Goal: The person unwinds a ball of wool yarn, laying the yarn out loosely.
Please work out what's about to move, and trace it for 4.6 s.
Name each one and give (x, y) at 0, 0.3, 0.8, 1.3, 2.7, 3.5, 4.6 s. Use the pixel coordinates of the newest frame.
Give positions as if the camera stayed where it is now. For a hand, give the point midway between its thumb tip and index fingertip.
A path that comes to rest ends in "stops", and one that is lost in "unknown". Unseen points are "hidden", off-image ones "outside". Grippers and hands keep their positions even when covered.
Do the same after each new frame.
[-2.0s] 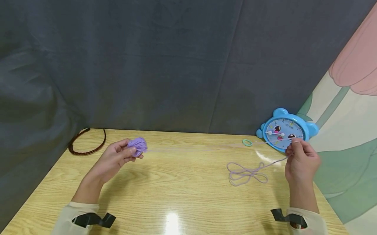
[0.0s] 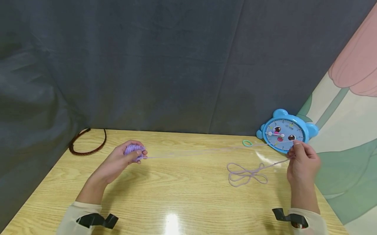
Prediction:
purple yarn ball: (135, 153) (131, 151) (134, 153) (140, 155) (146, 157) (150, 163) (157, 164)
left hand: (147, 149) (144, 147) (147, 150) (152, 152) (159, 152) (163, 161) (168, 164)
right hand: (299, 138) (306, 141) (296, 141) (262, 138) (167, 172) (190, 160) (203, 156)

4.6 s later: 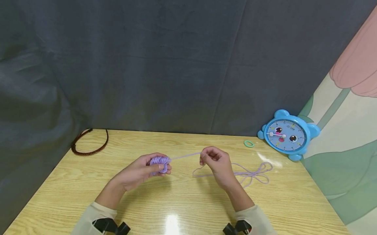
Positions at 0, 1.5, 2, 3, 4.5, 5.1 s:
purple yarn ball: (160, 164) (146, 154) (145, 153) (143, 153) (147, 154) (152, 157)
left hand: (171, 164) (158, 153) (157, 152) (155, 151) (157, 153) (163, 157)
right hand: (205, 156) (248, 143) (261, 140) (292, 138) (260, 140) (190, 155)

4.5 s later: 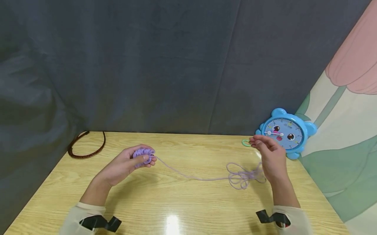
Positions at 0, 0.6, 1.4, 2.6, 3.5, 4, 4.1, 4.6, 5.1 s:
purple yarn ball: (144, 156) (149, 159) (151, 160) (147, 159) (147, 160) (146, 158) (146, 158) (142, 155) (134, 147)
left hand: (154, 154) (160, 158) (162, 160) (159, 158) (159, 158) (158, 157) (157, 156) (154, 153) (145, 142)
right hand: (258, 139) (187, 156) (173, 167) (223, 145) (244, 145) (250, 144) (252, 143) (258, 142) (257, 143)

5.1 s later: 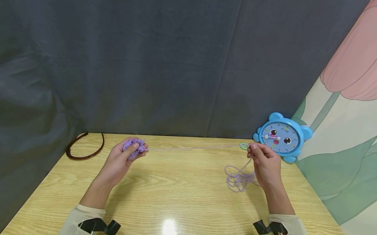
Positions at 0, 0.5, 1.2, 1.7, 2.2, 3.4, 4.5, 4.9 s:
purple yarn ball: (134, 148) (128, 145) (136, 151) (139, 157) (141, 160) (138, 156) (141, 157) (143, 158)
left hand: (145, 143) (136, 139) (145, 146) (150, 153) (152, 157) (149, 153) (153, 153) (154, 154)
right hand: (256, 145) (256, 145) (269, 143) (274, 143) (284, 142) (294, 146) (191, 157) (171, 163)

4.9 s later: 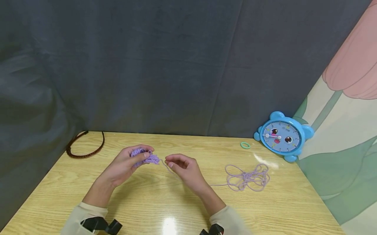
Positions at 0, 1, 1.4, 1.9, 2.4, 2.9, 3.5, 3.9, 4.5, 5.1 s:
purple yarn ball: (143, 157) (141, 156) (141, 156) (140, 155) (139, 155) (139, 155) (137, 154) (136, 154) (133, 154) (129, 153)
left hand: (155, 152) (153, 154) (153, 154) (153, 154) (151, 153) (152, 153) (151, 153) (150, 152) (149, 152) (146, 150)
right hand: (171, 162) (193, 160) (203, 159) (218, 156) (233, 150) (246, 146) (258, 144) (268, 143) (282, 142) (301, 145)

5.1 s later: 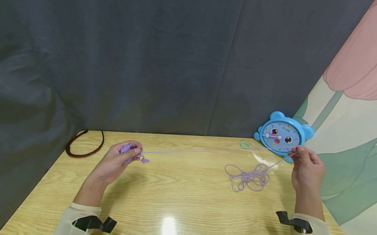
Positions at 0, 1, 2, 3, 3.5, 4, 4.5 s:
right hand: (302, 145) (292, 148) (195, 154) (164, 167) (181, 160) (203, 154) (219, 153)

